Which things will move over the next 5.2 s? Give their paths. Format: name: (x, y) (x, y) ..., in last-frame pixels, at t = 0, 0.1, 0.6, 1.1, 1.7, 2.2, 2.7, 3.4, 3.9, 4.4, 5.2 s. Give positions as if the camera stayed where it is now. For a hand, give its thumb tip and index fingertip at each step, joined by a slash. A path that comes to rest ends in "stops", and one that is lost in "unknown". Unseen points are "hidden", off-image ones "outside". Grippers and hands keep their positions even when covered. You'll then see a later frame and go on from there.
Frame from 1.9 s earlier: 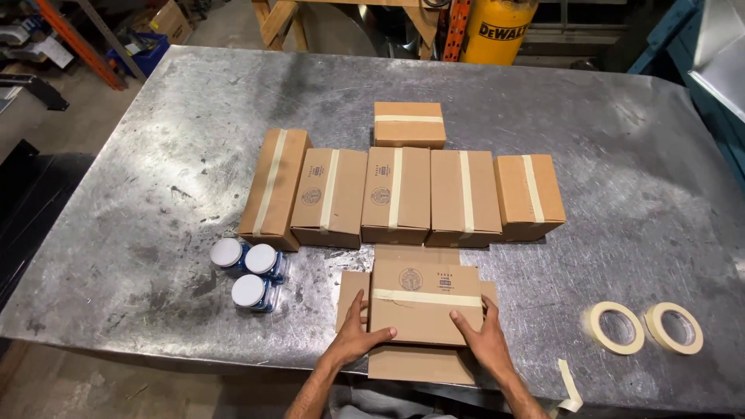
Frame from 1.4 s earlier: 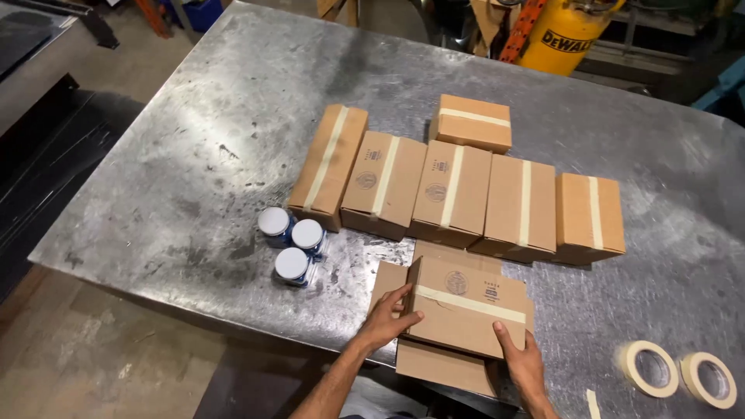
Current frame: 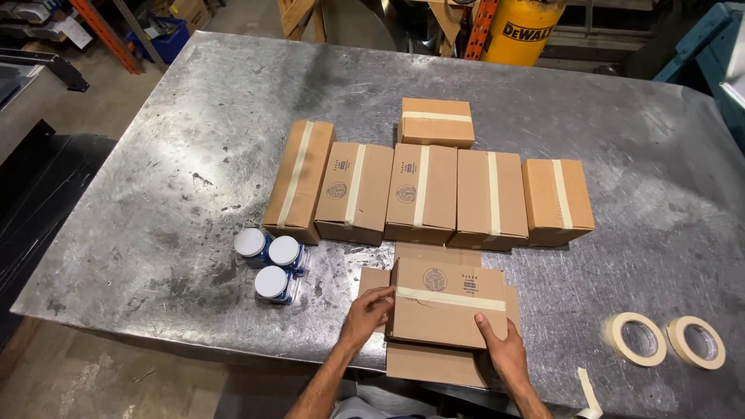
printed brown cardboard box: (446, 307) (446, 308) (446, 309) (446, 309) (447, 310) (450, 309) (450, 309) (450, 311) (449, 310) (454, 312) (463, 314)
strip of masking tape: (449, 299) (449, 299) (448, 298) (449, 299) (453, 300) (471, 304) (489, 304) (501, 307) (479, 306) (493, 309) (493, 309)
left hand: (395, 302)/(393, 285) (389, 296)/(393, 286) (388, 289)/(387, 290) (388, 289)/(385, 294) (390, 285)/(386, 292) (412, 283)/(405, 289) (460, 285)/(457, 293) (448, 289)/(443, 298) (385, 286)/(378, 289) (429, 271)/(427, 260) (517, 314)/(501, 306)
right hand: (481, 316)/(490, 316) (480, 316)/(490, 316) (482, 317)/(488, 316) (480, 326)/(501, 322) (434, 350)/(422, 327) (438, 348)/(423, 327) (440, 346)/(426, 329) (444, 345)/(429, 329) (445, 346)/(430, 328) (451, 346)/(433, 330) (447, 348)/(439, 334)

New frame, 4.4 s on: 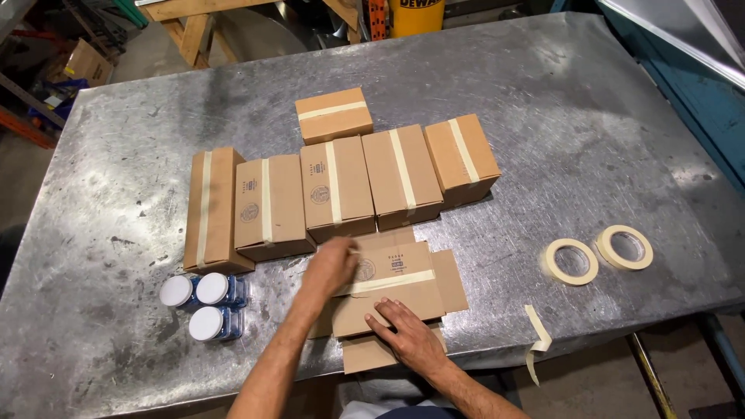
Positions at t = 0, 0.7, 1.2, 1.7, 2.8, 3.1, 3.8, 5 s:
left hand: (355, 260)/(352, 250) (450, 273)/(439, 270) (436, 268)/(433, 264) (421, 267)/(424, 267) (429, 263)/(428, 268) (376, 253)/(386, 245) (359, 269)/(357, 278) (321, 287)/(312, 278)

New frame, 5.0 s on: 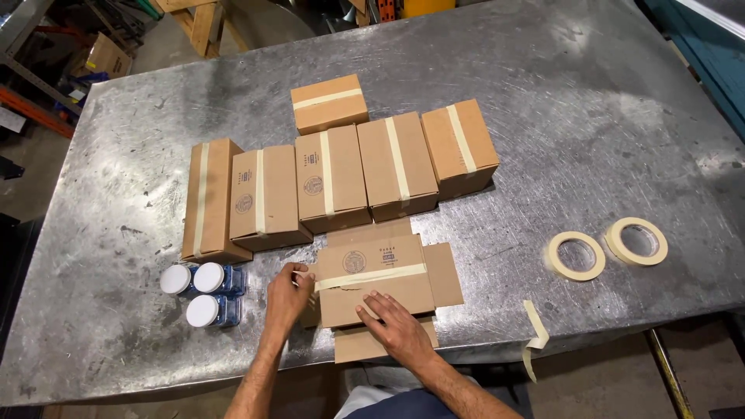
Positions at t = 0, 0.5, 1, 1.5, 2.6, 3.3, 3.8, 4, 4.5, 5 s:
strip of masking tape: (371, 276) (371, 276) (371, 276) (376, 275) (382, 275) (347, 285) (285, 297) (268, 299) (179, 312) (90, 265)
left hand: (314, 279)/(307, 269) (339, 283)/(323, 285) (337, 283)/(315, 269) (339, 283)/(315, 270) (340, 284)/(319, 271) (346, 300)/(312, 286) (350, 298)/(322, 306) (348, 303)/(330, 312) (352, 306)/(334, 319) (349, 307)/(333, 320)
right hand: (376, 318)/(359, 308) (439, 282)/(438, 269) (436, 281)/(435, 261) (421, 283)/(430, 265) (440, 258)/(445, 250) (416, 268)/(414, 255) (343, 254)/(336, 239) (333, 251)/(327, 238) (241, 244)/(233, 228) (221, 209)/(214, 181)

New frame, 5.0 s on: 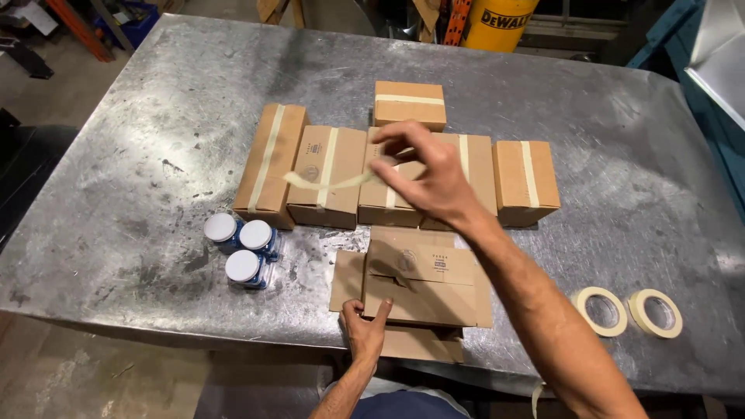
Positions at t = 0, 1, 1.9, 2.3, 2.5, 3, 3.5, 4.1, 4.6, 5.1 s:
strip of masking tape: (328, 185) outside (626, 380) (622, 362) stops
left hand: (387, 302)/(365, 310) (384, 302)/(361, 311) (383, 301)/(359, 310) (377, 301)/(352, 304) (384, 300)/(356, 298) (374, 318)/(373, 312) (354, 318)/(381, 318) (419, 301)/(394, 266) (362, 288)/(350, 261) (350, 288)/(336, 262)
right hand: (370, 171)/(374, 143) (621, 392)/(608, 366) (568, 362)/(563, 329) (544, 320)/(547, 301) (497, 301)/(499, 290) (471, 331)/(473, 325) (484, 318)/(470, 309) (435, 310)/(458, 276) (497, 298)/(496, 284) (500, 294)/(493, 291)

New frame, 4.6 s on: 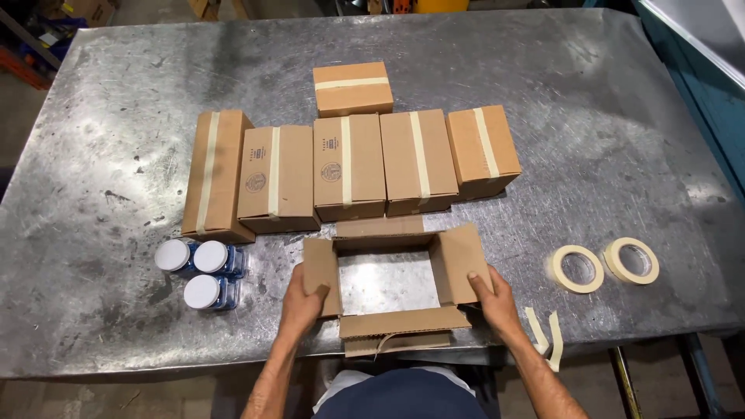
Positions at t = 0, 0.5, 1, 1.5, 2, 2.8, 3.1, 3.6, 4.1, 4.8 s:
printed brown cardboard box: (390, 282) (390, 281) (390, 280) (388, 280) (390, 279) (394, 283) (405, 289) (411, 286) (414, 283) (407, 284)
left hand: (329, 292)/(314, 265) (321, 291)/(304, 267) (312, 278)/(310, 276) (299, 261)/(308, 262) (315, 267)/(326, 276) (320, 290)/(323, 276) (327, 298)/(331, 274) (336, 319)/(334, 273) (340, 318)/(336, 272) (337, 296)/(298, 254)
right hand: (468, 276)/(466, 262) (471, 271)/(464, 269) (464, 271)/(458, 270) (479, 256)/(469, 258) (471, 257)/(459, 270) (486, 267)/(467, 276) (491, 272)/(466, 279) (496, 272)/(462, 278) (484, 277)/(471, 261) (487, 282)/(474, 262)

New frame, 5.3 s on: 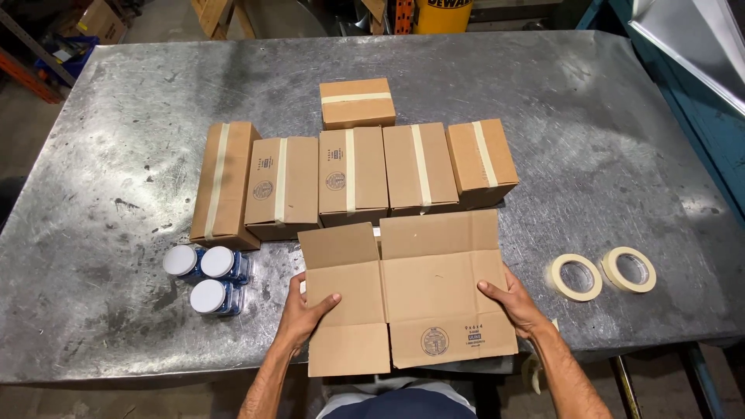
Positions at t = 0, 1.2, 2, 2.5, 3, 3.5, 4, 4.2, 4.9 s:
printed brown cardboard box: (406, 291) (504, 278) (599, 166) (568, 175) (569, 177) (575, 177) stops
small orange-brown taped box: (482, 159) (482, 159) (482, 159) (482, 159) (482, 159) (482, 159) (492, 173) (500, 202) (515, 220)
left hand: (338, 297)/(314, 276) (423, 267)/(408, 255) (536, 216)/(521, 204) (555, 232)/(542, 192) (548, 236)/(538, 204) (489, 162)/(488, 167) (494, 180)/(478, 171) (528, 230)/(503, 212) (488, 222)/(475, 193)
right hand: (482, 285)/(478, 265) (661, 314)/(603, 288) (634, 215)/(657, 202) (607, 220)/(614, 199) (581, 217)/(588, 205) (557, 180)/(557, 167) (532, 182)/(521, 173) (543, 201)/(533, 192) (557, 233)/(555, 234)

